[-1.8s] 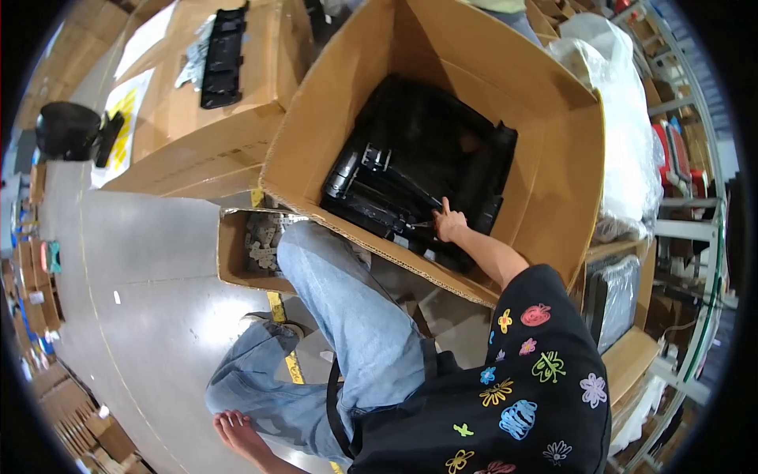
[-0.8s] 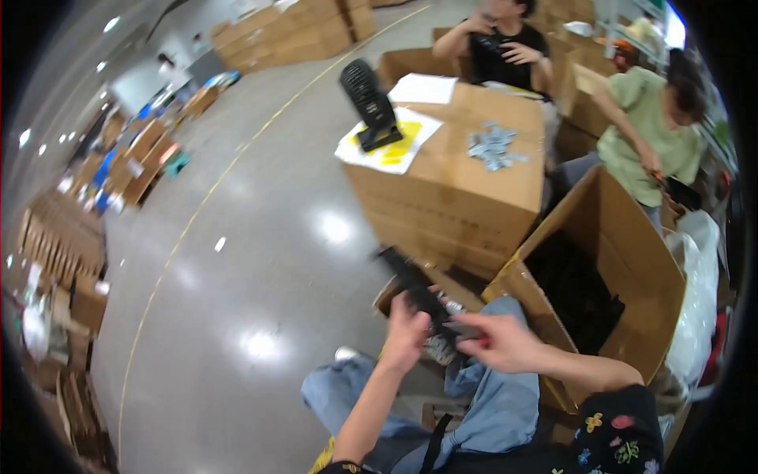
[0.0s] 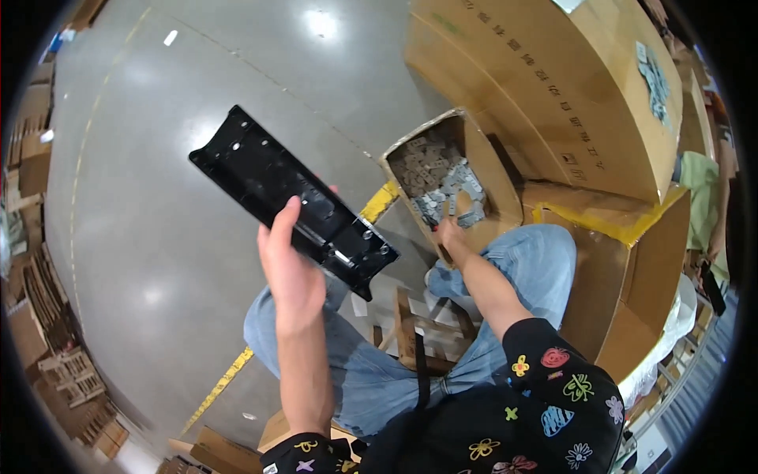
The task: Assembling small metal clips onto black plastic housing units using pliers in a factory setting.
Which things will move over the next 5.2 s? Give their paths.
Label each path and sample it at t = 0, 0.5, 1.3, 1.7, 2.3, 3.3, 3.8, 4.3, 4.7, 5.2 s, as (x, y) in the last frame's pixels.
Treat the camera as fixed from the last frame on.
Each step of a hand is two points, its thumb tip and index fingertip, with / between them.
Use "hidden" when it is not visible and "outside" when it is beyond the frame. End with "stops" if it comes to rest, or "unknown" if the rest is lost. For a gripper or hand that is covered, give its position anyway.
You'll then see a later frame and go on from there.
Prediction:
black plastic housing: (293, 199) (317, 212) (461, 335) (470, 351) (442, 304) (459, 346) (466, 353) (462, 367) stops
red and black needle-nose pliers: (436, 228) (450, 212) (528, 351) (529, 340) (518, 399) (491, 403) (490, 407) (491, 400) (501, 406) (496, 421)
small metal clip: hidden (445, 205) (504, 340) hidden hidden hidden hidden hidden hidden hidden
left hand: (292, 200)/(302, 177) (323, 194)/(315, 173) (491, 349)/(483, 306) (497, 359)/(505, 336) (459, 308)/(453, 294) (473, 363)/(474, 357) (479, 370)/(480, 368) (483, 378)/(484, 371) (479, 381)/(480, 374) (480, 383)/(482, 377)
right hand: (442, 226)/(450, 218) (452, 215)/(456, 212) (509, 351)/(519, 343) (507, 350)/(520, 327) (529, 425)/(518, 410) (485, 457)/(479, 428) (483, 458)/(468, 426) (483, 442)/(470, 420) (506, 453)/(488, 417) (512, 449)/(481, 418)

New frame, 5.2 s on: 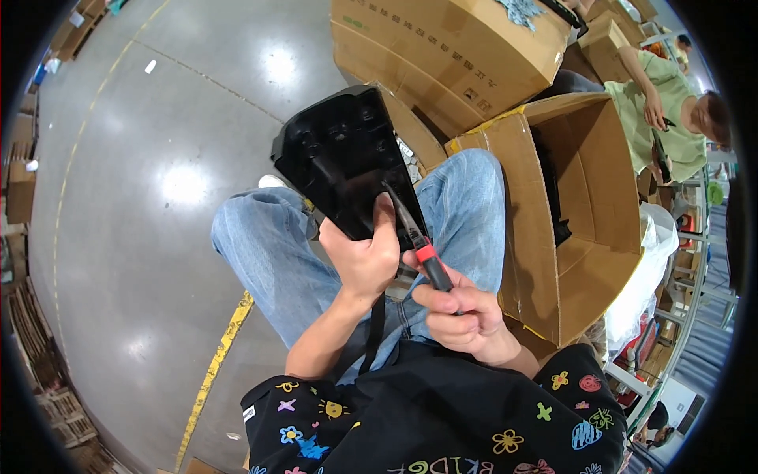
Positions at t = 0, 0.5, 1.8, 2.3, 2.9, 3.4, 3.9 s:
black plastic housing: (353, 175) (361, 160) (374, 167) (376, 164) (379, 173) (392, 178) (361, 177)
red and black needle-nose pliers: (425, 252) (446, 199) (433, 258) (411, 252) (403, 260) (423, 285) (405, 296)
left hand: (383, 195)/(381, 186) (371, 193)/(367, 183) (343, 189)/(394, 151) (344, 208)/(373, 155) (340, 208)/(364, 167) (353, 241)/(367, 178) (331, 269)/(392, 212)
right hand: (465, 297)/(410, 259) (483, 228)/(455, 192) (524, 337)/(441, 314) (485, 313)/(418, 304) (434, 309)/(417, 312) (441, 320)/(386, 294) (428, 340)/(372, 302)

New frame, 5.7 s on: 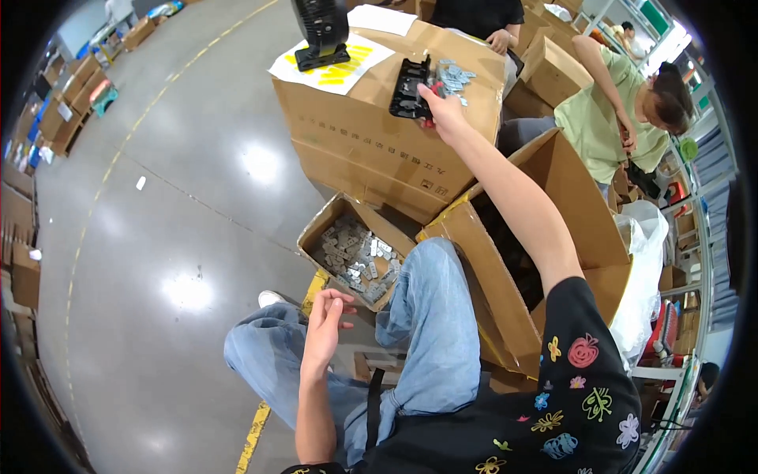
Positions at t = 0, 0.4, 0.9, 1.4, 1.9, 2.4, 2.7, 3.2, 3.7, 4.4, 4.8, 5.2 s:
black plastic housing: (411, 90) (395, 95) stops
black plastic housing: hidden hidden (445, 295) (439, 289) (446, 287) (495, 264) (537, 240) (305, 237) (201, 312) (245, 276) (221, 299) (217, 297)
red and black needle-nose pliers: (431, 92) (530, 166) (471, 327) hidden hidden hidden hidden (377, 257) (361, 260) (361, 256) (357, 272) (349, 264)
left hand: (338, 299)/(343, 295) (332, 299)/(336, 298) (340, 308)/(342, 308) (332, 311)/(338, 315) (327, 311)/(335, 315) (337, 311)/(341, 305) (338, 277)/(351, 271) (295, 247)/(295, 236) (181, 296)/(180, 290) (237, 266)/(229, 259) (213, 285)/(210, 281) (210, 279)/(207, 276)
right hand: (419, 89)/(422, 98) (517, 162)/(523, 167) (467, 333)/(471, 321) (455, 322)/(464, 320) (459, 318)/(465, 314) (481, 338)/(484, 337) (527, 258)/(532, 258) (363, 252)/(348, 246) (360, 267)/(362, 257) (357, 261)/(360, 257) (356, 279)/(354, 267) (346, 268)/(349, 268)

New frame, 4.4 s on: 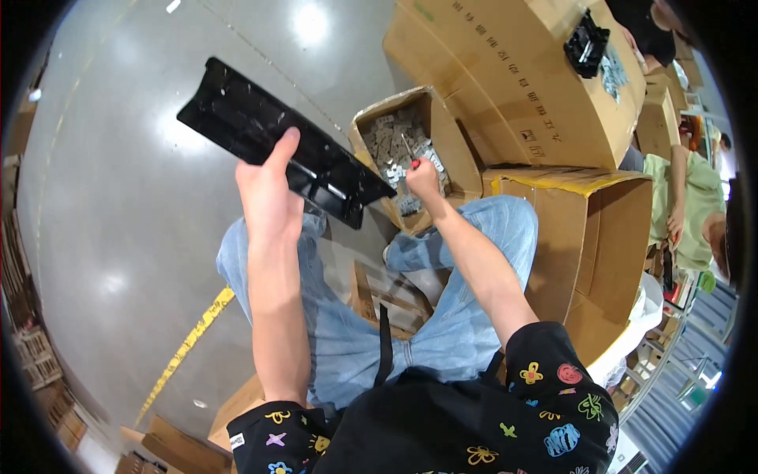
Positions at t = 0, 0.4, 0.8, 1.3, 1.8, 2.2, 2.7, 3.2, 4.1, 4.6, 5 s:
black plastic housing: (284, 142) (238, 167) (233, 163) (240, 165) (305, 142) (441, 213) (461, 216) (445, 250) (461, 264) (457, 264) (436, 281)
red and black needle-nose pliers: (415, 162) (396, 174) (391, 162) (385, 170) (431, 156) (527, 284) (549, 326) (502, 403) (487, 380) (486, 382) (475, 386)
small metal clip: hidden hidden hidden hidden (412, 136) (491, 253) hidden hidden hidden hidden hidden
left hand: (286, 129)/(275, 114) (235, 147)/(231, 137) (234, 136)/(230, 130) (242, 144)/(234, 134) (331, 133)/(322, 114) (484, 253)/(480, 218) (503, 261)/(503, 250) (470, 309)/(471, 298) (476, 333)/(483, 325) (472, 334)/(482, 322) (472, 347)/(477, 338)
right hand: (408, 166)/(411, 163) (391, 181)/(394, 167) (386, 164)/(388, 166) (378, 179)/(378, 175) (419, 153)/(422, 153) (499, 268)/(506, 266) (525, 338)/(556, 325) (519, 440)/(505, 417) (477, 437)/(478, 403) (482, 433)/(474, 408) (472, 435)/(467, 402)

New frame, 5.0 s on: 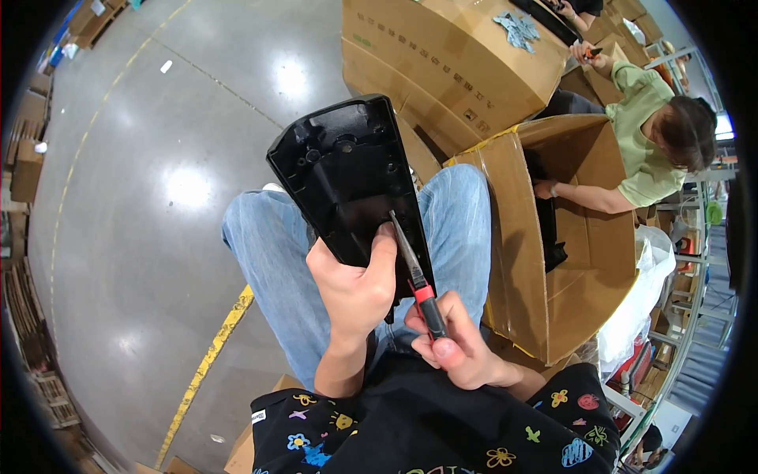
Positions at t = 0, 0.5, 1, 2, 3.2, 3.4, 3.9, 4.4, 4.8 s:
black plastic housing: (358, 196) (354, 198) (348, 196) (307, 202) (303, 205) (304, 205) (329, 207) (314, 196) (282, 219)
red and black needle-nose pliers: (423, 293) (439, 293) (431, 286) (420, 311) (391, 284) (390, 281) (410, 272) (395, 259) (383, 282)
left hand: (386, 227)/(384, 213) (387, 230)/(383, 215) (385, 226)/(381, 213) (352, 212)/(342, 200) (346, 219)/(339, 203) (346, 218)/(340, 204) (361, 217)/(357, 210) (353, 211)/(352, 204) (325, 219)/(315, 209)
right hand: (434, 349)/(427, 321) (480, 326)/(411, 300) (444, 313)/(410, 305) (484, 345)/(402, 291) (471, 278)/(425, 331) (469, 274)/(427, 329) (463, 269)/(448, 317) (417, 302)/(423, 288) (481, 285)/(406, 329)

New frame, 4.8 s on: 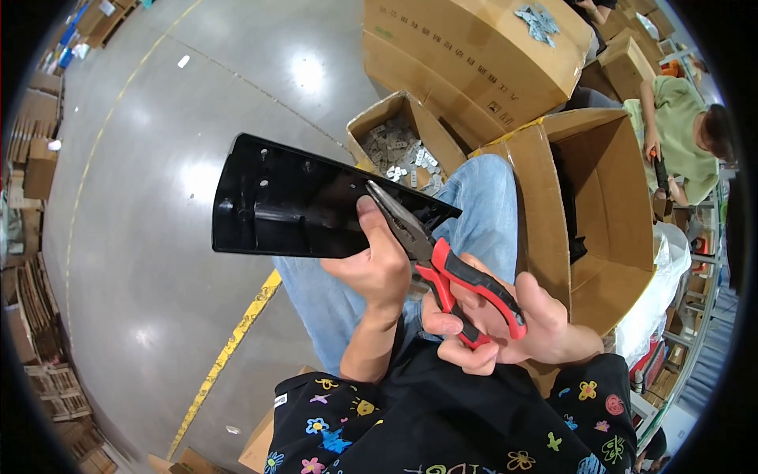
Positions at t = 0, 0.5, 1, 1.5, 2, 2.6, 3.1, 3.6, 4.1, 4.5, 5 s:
black plastic housing: (322, 201) (323, 212) (321, 213) (314, 220) (316, 230) (319, 216) (317, 247) (311, 243) (305, 250) (300, 258) (303, 264)
red and black needle-nose pliers: (432, 261) (423, 269) (430, 251) (436, 273) (427, 268) (429, 262) (437, 289) (443, 273) (433, 280) (426, 303) (424, 306)
left hand: (367, 202)/(357, 191) (370, 214)/(354, 201) (371, 207)/(365, 197) (355, 212)/(351, 203) (362, 219)/(349, 205) (371, 216)/(355, 202) (370, 235)/(345, 219) (367, 231)/(341, 213) (358, 241)/(324, 221) (356, 246)/(325, 228) (356, 246)/(333, 230)
right hand: (529, 262)/(452, 309) (516, 251)/(418, 296) (484, 273)/(456, 291) (548, 295)/(462, 317) (499, 250)/(469, 309) (477, 307)/(457, 296) (543, 294)/(434, 310) (497, 297)/(471, 307) (450, 345)/(458, 300) (553, 302)/(435, 337) (508, 298)/(417, 325)

